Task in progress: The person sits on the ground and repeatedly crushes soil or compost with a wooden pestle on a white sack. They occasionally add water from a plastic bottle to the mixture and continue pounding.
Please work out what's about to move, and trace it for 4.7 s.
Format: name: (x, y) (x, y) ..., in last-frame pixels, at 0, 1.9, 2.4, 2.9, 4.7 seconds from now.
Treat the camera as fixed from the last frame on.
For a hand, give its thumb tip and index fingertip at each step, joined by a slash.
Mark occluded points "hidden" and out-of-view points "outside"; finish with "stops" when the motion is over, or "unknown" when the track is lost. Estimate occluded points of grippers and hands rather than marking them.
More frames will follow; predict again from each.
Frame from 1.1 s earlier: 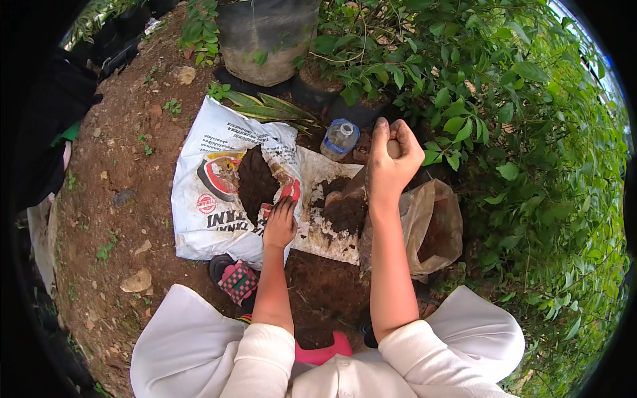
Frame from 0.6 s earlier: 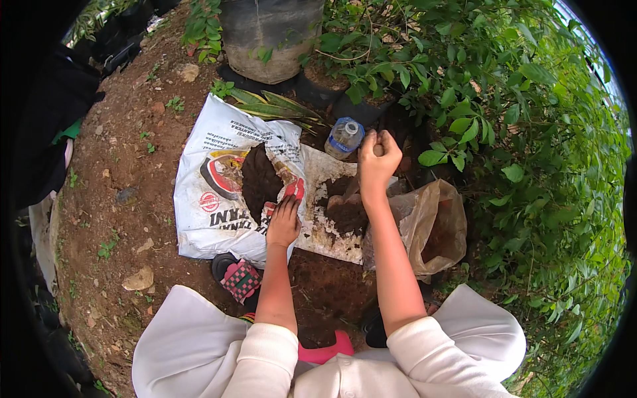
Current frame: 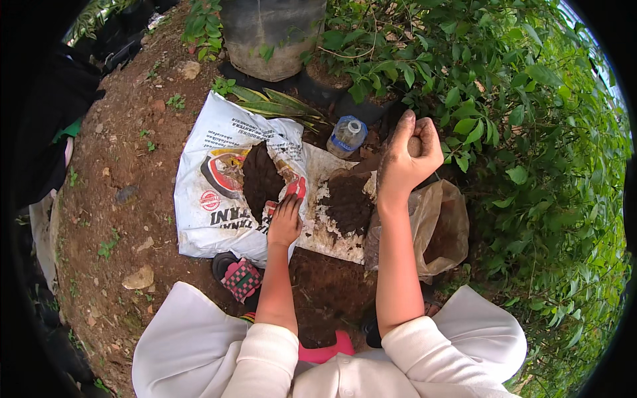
small hand hoe with wooden handle: (376, 163) (407, 189) (384, 178) (402, 180) (377, 189)
left hand: (297, 217)/(300, 198) (344, 164)/(349, 170) (321, 163)/(325, 166) (328, 168)/(327, 168) (404, 258)/(400, 240)
right hand: (392, 114)/(395, 134) (387, 178)/(391, 186) (376, 175)/(378, 182) (392, 174)/(393, 181) (372, 175)/(375, 183)

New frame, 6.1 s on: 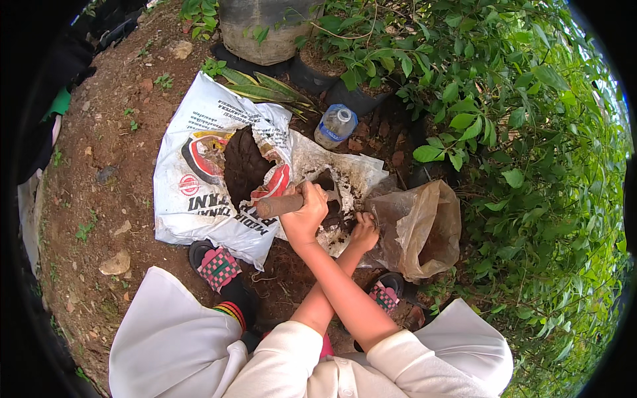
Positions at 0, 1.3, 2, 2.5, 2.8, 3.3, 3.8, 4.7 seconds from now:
small hand hoe with wooden handle: (302, 201) (361, 178) (334, 164) (318, 174) (340, 188) (334, 160) (344, 162) (335, 153)
left hand: (375, 230)/(370, 221) (376, 229)/(373, 220) (332, 231)/(328, 220) (264, 202)/(262, 187) (263, 203)/(260, 192) (270, 198)/(267, 187) (263, 201)/(261, 189) (268, 199)/(267, 187)
right hand: (293, 189)/(303, 197) (354, 157)/(355, 159) (337, 118)/(339, 123) (314, 136)/(321, 145) (353, 142)/(355, 160) (347, 117)/(348, 130) (357, 109)/(359, 125) (359, 117)/(355, 132)

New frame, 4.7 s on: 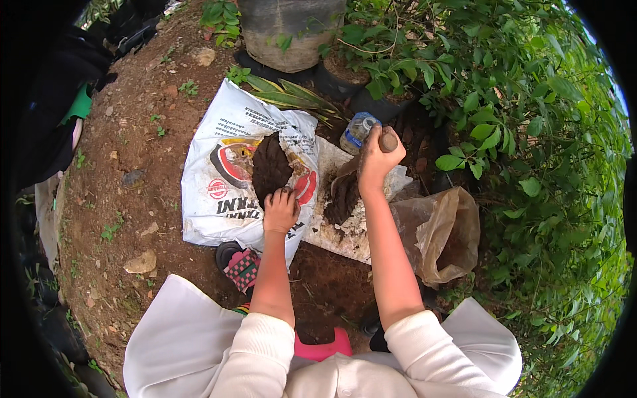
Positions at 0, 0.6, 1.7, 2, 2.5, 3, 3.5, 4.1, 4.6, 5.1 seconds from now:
small hand hoe with wooden handle: (362, 163) (379, 174) (363, 174) (374, 174) (362, 167) (370, 165) (374, 164) (368, 166) (350, 180) (356, 173)
right hand: (384, 129)/(380, 143) (410, 134)/(402, 152) (406, 136)/(397, 150) (407, 134)/(398, 152) (404, 123)/(396, 137) (381, 142)/(390, 153) (407, 136)/(395, 150) (399, 127)/(384, 144) (365, 131)/(355, 149) (372, 132)/(362, 151)

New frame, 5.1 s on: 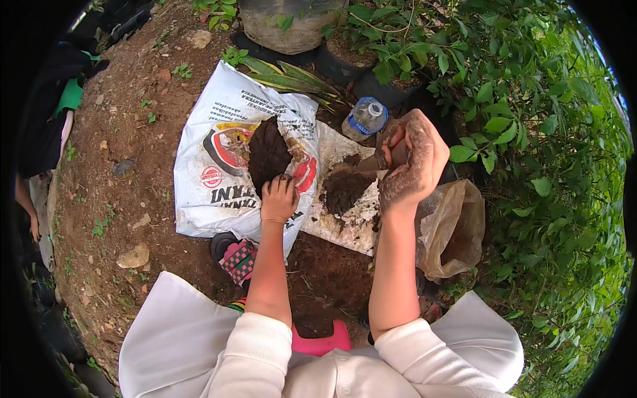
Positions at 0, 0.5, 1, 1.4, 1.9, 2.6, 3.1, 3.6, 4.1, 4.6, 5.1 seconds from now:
small hand hoe with wooden handle: (378, 160) (367, 164) (380, 172) (369, 166) (383, 148) (388, 129) (411, 176) (419, 177) (402, 172) (402, 168) (423, 195)
left hand: (294, 191)/(293, 179) (301, 188)/(300, 176) (298, 190)/(296, 177) (301, 190)/(299, 177) (297, 191)/(297, 177) (301, 190)/(299, 177) (303, 187)/(300, 175) (344, 224)/(327, 205) (344, 228)/(316, 204) stops
right hand: (401, 115)/(387, 136) (395, 116)/(381, 133) (413, 125)/(395, 146) (402, 129)/(387, 138) (426, 105)/(417, 121) (405, 94)/(404, 109) (406, 180)/(409, 176) (397, 197)/(384, 193) (376, 193)/(375, 192) (364, 186)/(364, 185) (392, 197)/(391, 195)

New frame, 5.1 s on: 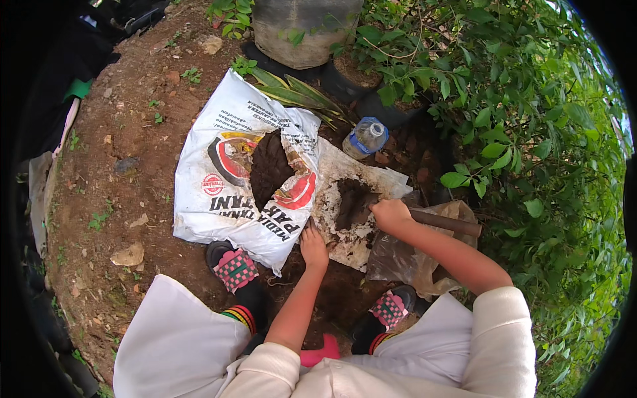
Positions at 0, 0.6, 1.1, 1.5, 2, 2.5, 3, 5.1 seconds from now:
small hand hoe with wooden handle: (414, 215) (395, 202) (404, 215) (397, 211) (389, 186) (404, 181) (384, 176) (426, 199)
left hand: (335, 244)/(311, 218) (334, 244)/(311, 218) (328, 239)/(311, 216) (326, 237)/(310, 215) (333, 242)/(314, 222) (326, 240)/(311, 221) (328, 243)/(311, 224) (338, 244)/(326, 212)
right hand: (384, 216)/(382, 214) (360, 193)/(360, 193) (371, 210)/(371, 207) (367, 215)/(367, 212) (360, 213)/(362, 211) (369, 205)/(369, 202) (360, 220)/(362, 217) (385, 203)/(383, 201)

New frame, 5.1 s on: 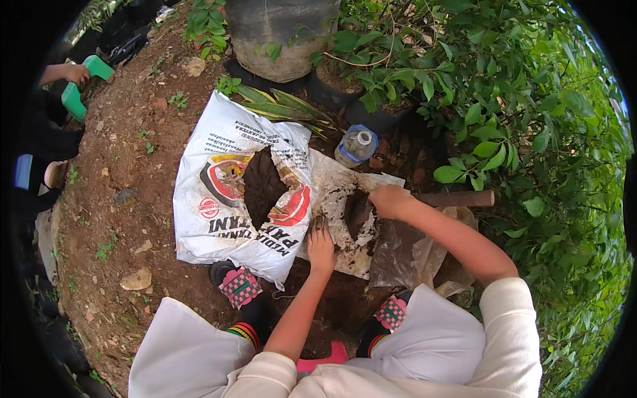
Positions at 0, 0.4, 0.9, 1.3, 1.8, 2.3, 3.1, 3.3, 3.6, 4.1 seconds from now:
small hand hoe with wooden handle: (423, 200) (407, 197) (422, 217) (422, 237) (415, 216) (430, 196) (419, 186) (422, 188) (428, 186) (430, 198)
left hand: (340, 250)/(324, 220) (345, 239)/(321, 201) (342, 238)/(320, 201) unknown
right hand: (381, 208)/(379, 205) (365, 201)/(359, 194) (384, 219)/(375, 209) (389, 237)/(384, 230) (374, 222)/(372, 217) (391, 209)/(384, 204) (374, 212)/(371, 209) (384, 208)/(383, 205) (391, 203)/(388, 200) (399, 207)/(389, 195)

